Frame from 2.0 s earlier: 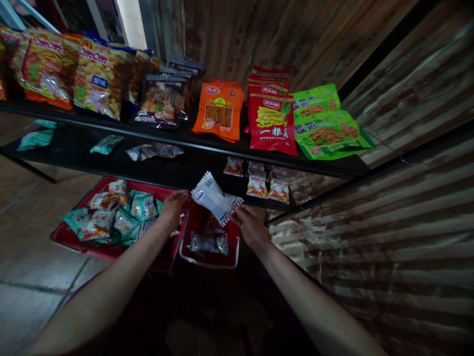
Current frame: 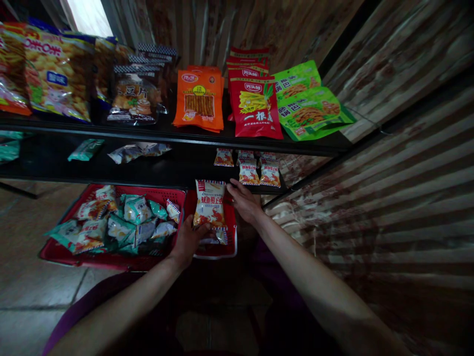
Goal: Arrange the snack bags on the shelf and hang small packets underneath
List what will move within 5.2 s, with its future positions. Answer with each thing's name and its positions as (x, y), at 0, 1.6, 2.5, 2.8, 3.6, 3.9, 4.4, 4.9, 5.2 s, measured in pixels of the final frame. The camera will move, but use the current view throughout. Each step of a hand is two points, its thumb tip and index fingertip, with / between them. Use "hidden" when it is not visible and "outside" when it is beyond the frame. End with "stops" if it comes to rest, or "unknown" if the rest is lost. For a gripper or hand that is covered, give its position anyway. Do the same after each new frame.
small white and orange snack packet: (210, 205) (199, 199) (195, 197) (195, 204) (195, 200) (200, 195) (198, 189) (193, 188) (195, 195)
right hand: (226, 187)/(226, 182) (210, 208)/(214, 210) (216, 203)/(217, 204) (214, 207)/(215, 209) (215, 204)/(215, 204) (217, 200)/(219, 199) (215, 193)/(217, 193) (210, 209)/(203, 208) (201, 220)/(199, 215)

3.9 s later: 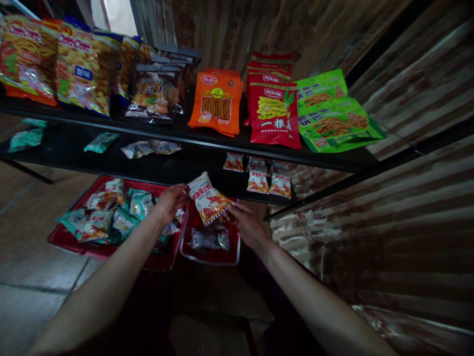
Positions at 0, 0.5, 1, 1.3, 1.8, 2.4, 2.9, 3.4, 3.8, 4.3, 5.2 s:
small white and orange snack packet: (208, 199) (206, 193) (202, 192) (203, 198) (222, 225) (228, 221) (219, 206) (221, 203) (208, 193) (209, 191) (207, 201)
left hand: (185, 187)/(185, 187) (186, 194)/(187, 192) (203, 191)/(204, 190) (210, 205)/(204, 194) (224, 237)/(224, 214) (221, 237)/(217, 237) (212, 221)/(211, 216) (213, 220)/(212, 216) (208, 212)/(207, 206) (204, 198)/(209, 196) (188, 193)/(185, 191)
right hand: (225, 206)/(227, 206) (224, 198)/(226, 199) (217, 214)/(209, 213) (207, 225)/(205, 219) (225, 206)/(221, 206) (236, 196)/(234, 200) (237, 194)/(235, 191) (241, 189)/(241, 191) (224, 206)/(223, 204) (226, 206)/(225, 203) (228, 205)/(225, 199)

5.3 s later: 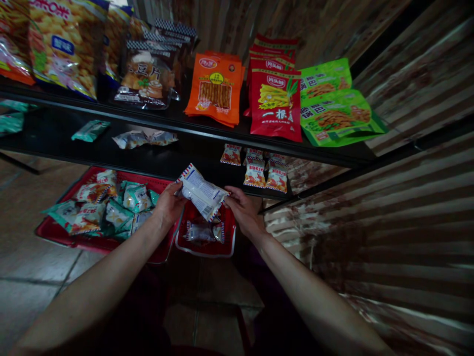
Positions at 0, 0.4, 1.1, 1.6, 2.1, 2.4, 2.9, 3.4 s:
small white and orange snack packet: (202, 193) (197, 191) (212, 189) (207, 200) (211, 198) (210, 200) (217, 215) (228, 217)
left hand: (182, 185)/(180, 182) (178, 187)/(179, 183) (181, 183)/(183, 184) (189, 185)/(192, 186) (203, 191)/(207, 194) (210, 201)/(207, 196) (212, 223)/(213, 207) unknown
right hand: (224, 197)/(223, 188) (209, 216)/(206, 196) (226, 193)/(218, 192) (221, 200)/(216, 201) (224, 202)/(220, 206) (222, 206)/(222, 201) (224, 196)/(223, 196) (239, 190)/(240, 190)

